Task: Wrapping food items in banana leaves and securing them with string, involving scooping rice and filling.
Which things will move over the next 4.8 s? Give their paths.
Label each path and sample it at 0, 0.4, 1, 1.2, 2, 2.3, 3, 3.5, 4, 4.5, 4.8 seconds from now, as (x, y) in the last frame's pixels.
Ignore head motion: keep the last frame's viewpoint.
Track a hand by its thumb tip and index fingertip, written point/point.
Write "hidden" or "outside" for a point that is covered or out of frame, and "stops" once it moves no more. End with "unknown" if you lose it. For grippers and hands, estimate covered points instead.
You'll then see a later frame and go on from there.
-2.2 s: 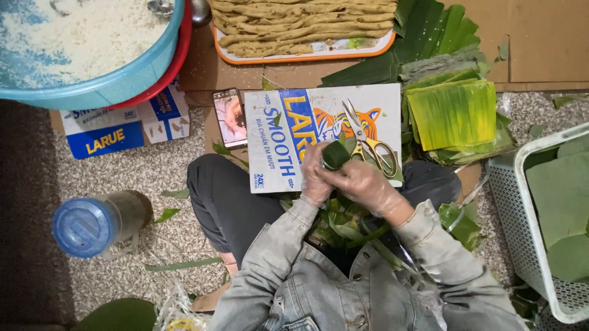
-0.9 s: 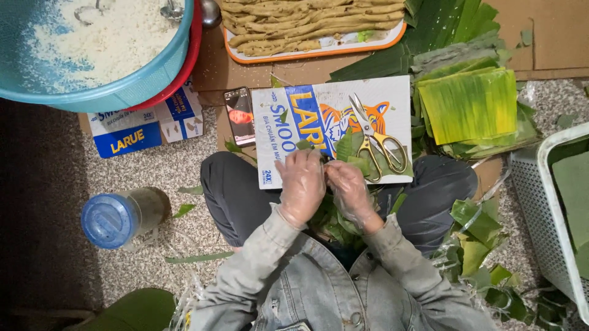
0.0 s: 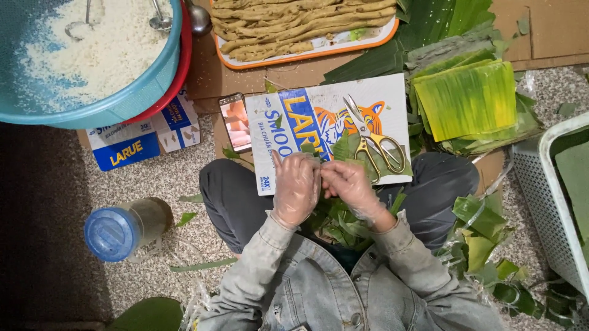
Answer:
banana leaf parcel: (311, 155) (315, 165) (312, 155) (309, 152) hidden hidden hidden (314, 163) (319, 165) stops
left hand: (322, 169)/(320, 164) (332, 183)/(316, 150) (333, 168)/(332, 164) (322, 160)/(321, 159) (323, 156)/(323, 157) (330, 163)/(327, 159) (325, 162)/(323, 160) (309, 160)/(309, 159) (323, 166)/(320, 166) stops
right hand: (323, 171)/(319, 171) (331, 168)/(329, 168) (339, 170)/(348, 177) (332, 173)/(337, 179) (332, 166)/(331, 167) (329, 160)/(334, 167) (337, 158)/(335, 158) (324, 187)/(323, 181) (324, 162)/(327, 162) (323, 169)/(327, 169) (330, 169)/(332, 167)

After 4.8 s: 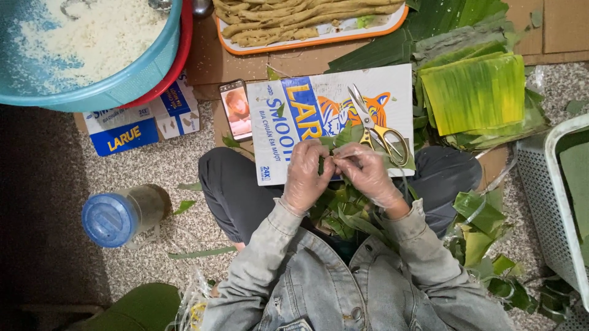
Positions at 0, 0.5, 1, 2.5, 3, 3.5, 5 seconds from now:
banana leaf parcel: (323, 158) (323, 161) (329, 154) (330, 148) (330, 152) (328, 151) (325, 153)
gold-handled scissors: (375, 129) (375, 129) (375, 129) (366, 111) (369, 95) stops
left hand: (328, 158)/(326, 158) (329, 159)/(325, 159) (333, 159)/(335, 154) (333, 162)/(337, 150) (336, 161)/(331, 153) (336, 160)/(331, 152) (331, 164)/(331, 163)
right hand: (336, 160)/(338, 159) (333, 159)/(338, 153) (339, 159)/(334, 160) (374, 135)/(377, 122) (376, 141)/(375, 136) (377, 124)/(377, 118) (340, 153)/(341, 151)

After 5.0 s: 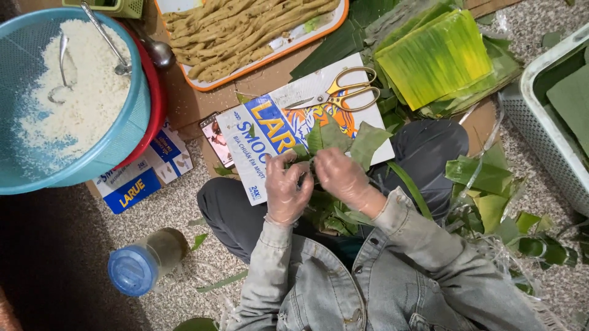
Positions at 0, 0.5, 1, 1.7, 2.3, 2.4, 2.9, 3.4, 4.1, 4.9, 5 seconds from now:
banana leaf parcel: (300, 164) (288, 169) (294, 177) (291, 180) (269, 181) (269, 182) (297, 182) (283, 175) (171, 177) (262, 147) (262, 145)
dark tying string: hidden hidden hidden (320, 196) (325, 197) (324, 197) (318, 196) (312, 195) (267, 166) (308, 132) (308, 132)
green banana leaf scrap: (328, 138) (328, 138) (328, 138) (328, 138) (328, 138) (328, 138) (328, 138) (328, 138) (328, 138) (331, 162) (337, 209)
left hand: (309, 172)/(308, 171) (299, 178)/(270, 147) (307, 192)/(282, 155) (292, 181)/(284, 158) (285, 171)/(272, 155) (285, 175)/(270, 157) (328, 192)/(306, 158) (300, 196)/(309, 164) (198, 189)/(189, 162) (285, 154)/(261, 140) (287, 153)/(262, 138)
right hand: (319, 158)/(321, 156) (322, 180)/(312, 164) (316, 204)/(318, 187) (319, 202)/(321, 192) (360, 204)/(363, 213) (355, 188)/(350, 196) (333, 206)/(341, 203) (325, 213)/(337, 216) (343, 151)/(343, 155) (326, 194)/(332, 182) (333, 204)/(341, 196)

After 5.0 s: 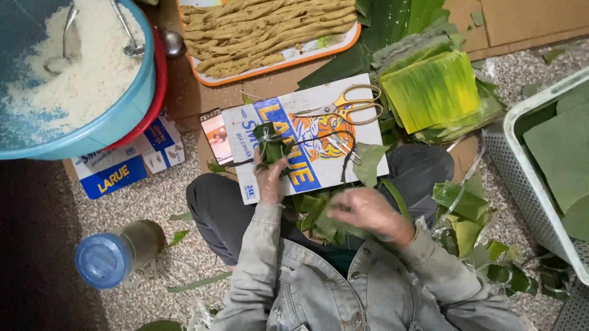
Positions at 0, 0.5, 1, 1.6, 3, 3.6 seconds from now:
banana leaf parcel: (270, 145) (331, 173) hidden hidden outside outside
yellow-green banana leaf sheet: (431, 92) (431, 92) (431, 92) (431, 92) (433, 86) (478, 83)
left hand: (289, 158)/(265, 141) (331, 189)/(298, 160) (309, 174)/(295, 148) (305, 169)/(295, 149) stops
right hand: (329, 212)/(336, 205) (322, 205)/(331, 169) outside (405, 124)/(415, 99) (404, 125)/(424, 88) (469, 104)/(465, 105)

